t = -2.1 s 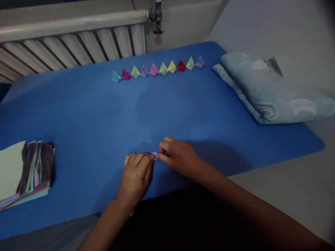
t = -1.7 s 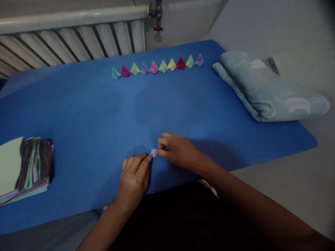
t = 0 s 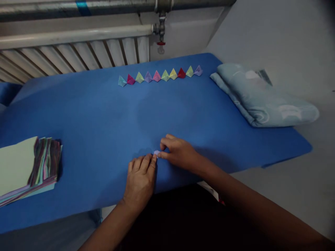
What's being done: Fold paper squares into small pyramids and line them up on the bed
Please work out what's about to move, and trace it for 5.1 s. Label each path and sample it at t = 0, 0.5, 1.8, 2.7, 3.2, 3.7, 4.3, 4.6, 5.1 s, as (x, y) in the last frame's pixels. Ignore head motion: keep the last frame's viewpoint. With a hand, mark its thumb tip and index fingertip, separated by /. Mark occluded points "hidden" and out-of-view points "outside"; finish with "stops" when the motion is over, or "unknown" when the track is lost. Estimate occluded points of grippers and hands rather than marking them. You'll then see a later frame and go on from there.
lavender folded paper pyramid: (157, 153) (156, 155) (157, 155) (156, 145) (151, 117) stops
left hand: (152, 166)/(157, 156) (150, 170)/(155, 158) (150, 170)/(156, 159) (143, 141)/(147, 133) (149, 116)/(150, 116) (150, 119)/(150, 116) (150, 118)/(151, 118) (148, 118)/(150, 118) (143, 116)/(144, 117)
right hand: (158, 153)/(163, 152) (157, 154)/(163, 152) (163, 153)/(165, 151) (164, 147)/(162, 149) (156, 120)/(155, 121) (155, 119)/(153, 117) (154, 119)/(150, 120) (154, 118)/(151, 119) (158, 115)/(156, 118)

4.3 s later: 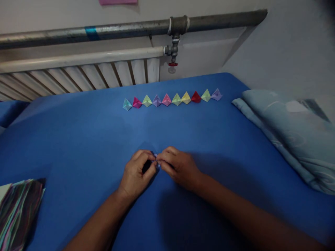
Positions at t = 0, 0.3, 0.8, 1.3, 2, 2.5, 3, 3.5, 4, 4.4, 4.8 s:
lavender folded paper pyramid: (157, 160) (157, 161) (156, 160) (154, 160) (151, 160) (154, 167) (157, 168) (157, 172) (158, 173) (157, 174) (153, 168)
left hand: (155, 161)/(157, 161) (153, 160)/(155, 161) (146, 158)/(148, 159) (154, 162)/(148, 155) (145, 158)/(145, 152) (149, 163)/(154, 158) (153, 164)/(155, 158) (154, 165)/(157, 166) (156, 166)/(158, 165) (154, 166)/(155, 170) (149, 159)/(147, 160)
right hand: (160, 161)/(155, 160) (161, 160)/(156, 160) (166, 158)/(163, 161) (165, 161)/(162, 164) (165, 166)/(162, 171) (157, 164)/(158, 162) (161, 162)/(156, 165) (158, 165)/(156, 169) (159, 165)/(158, 171) (157, 167)/(160, 175) (155, 178)/(154, 163)

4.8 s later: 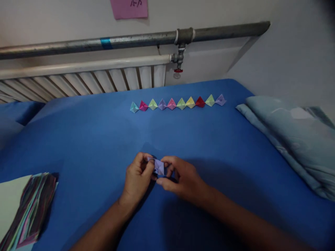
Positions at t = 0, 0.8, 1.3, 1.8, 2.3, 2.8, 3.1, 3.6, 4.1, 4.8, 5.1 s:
lavender folded paper pyramid: (158, 167) (164, 175) (164, 172) (163, 170) (163, 173) (163, 176) (165, 174) (164, 176) (165, 174) (161, 171) (162, 173)
left hand: (154, 158)/(153, 160) (162, 171)/(163, 164) (161, 168)/(166, 162) (159, 164)/(163, 163) (159, 166)/(163, 165) (159, 165)/(162, 166) (160, 166)/(163, 164) (161, 166)/(163, 167) (161, 167)/(163, 167) (150, 160)/(153, 158) (152, 167)/(160, 167)
right hand: (160, 176)/(160, 162) (170, 166)/(163, 159) (170, 163)/(164, 159) (167, 165)/(163, 164) (168, 166)/(161, 167) (164, 166)/(162, 171) (165, 164)/(163, 169) (165, 164)/(163, 168) (166, 164)/(165, 168) (164, 176)/(165, 174) (166, 172)/(166, 173)

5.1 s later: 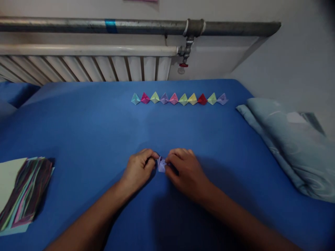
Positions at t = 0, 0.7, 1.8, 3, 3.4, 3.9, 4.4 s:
left hand: (152, 158)/(159, 159) (150, 157)/(156, 157) (157, 162)/(155, 159) (157, 168)/(160, 161) (157, 168)/(160, 164) (158, 168)/(161, 165) (154, 170)/(160, 170)
right hand: (165, 163)/(165, 165) (161, 162)/(164, 167) (183, 169)/(173, 169) (162, 165)/(161, 165) (160, 165)/(161, 166) (178, 167)/(171, 167) (177, 166)/(172, 170)

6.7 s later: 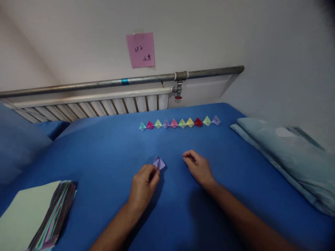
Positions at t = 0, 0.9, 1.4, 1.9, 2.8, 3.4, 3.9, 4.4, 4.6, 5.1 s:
lavender folded paper pyramid: (160, 164) (135, 127) stops
left hand: (157, 170)/(158, 173) (134, 129)/(134, 130) (134, 129)/(134, 129) (134, 129)/(134, 129) (135, 130)/(135, 128) (135, 129)/(135, 128) (129, 131)/(130, 126) (128, 143)/(130, 140) (132, 159)/(136, 153) (53, 215)/(56, 203)
right hand: (185, 157)/(183, 158) (180, 157)/(179, 160) (180, 157)/(178, 160) (180, 157)/(178, 160) (180, 157)/(178, 160) (180, 157)/(178, 161) (180, 157)/(178, 160) (180, 158)/(177, 161) (180, 163)/(177, 165) (178, 177)/(177, 173)

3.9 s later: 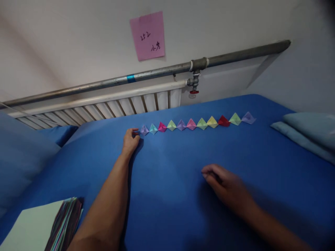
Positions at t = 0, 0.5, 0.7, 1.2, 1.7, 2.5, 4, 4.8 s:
light green paper square: (35, 227) (35, 227) (35, 227) (35, 227) (44, 219) (27, 230) outside outside
left hand: (138, 136)/(139, 129) (137, 151)/(139, 146) (142, 171)/(147, 165) outside/(52, 238) (56, 229)/(45, 227) outside outside outside
right hand: (206, 173)/(203, 176) (207, 175)/(202, 177) (208, 183)/(203, 184) (210, 207)/(204, 197) (208, 206)/(204, 199) (208, 205)/(204, 198) outside outside/(237, 249)

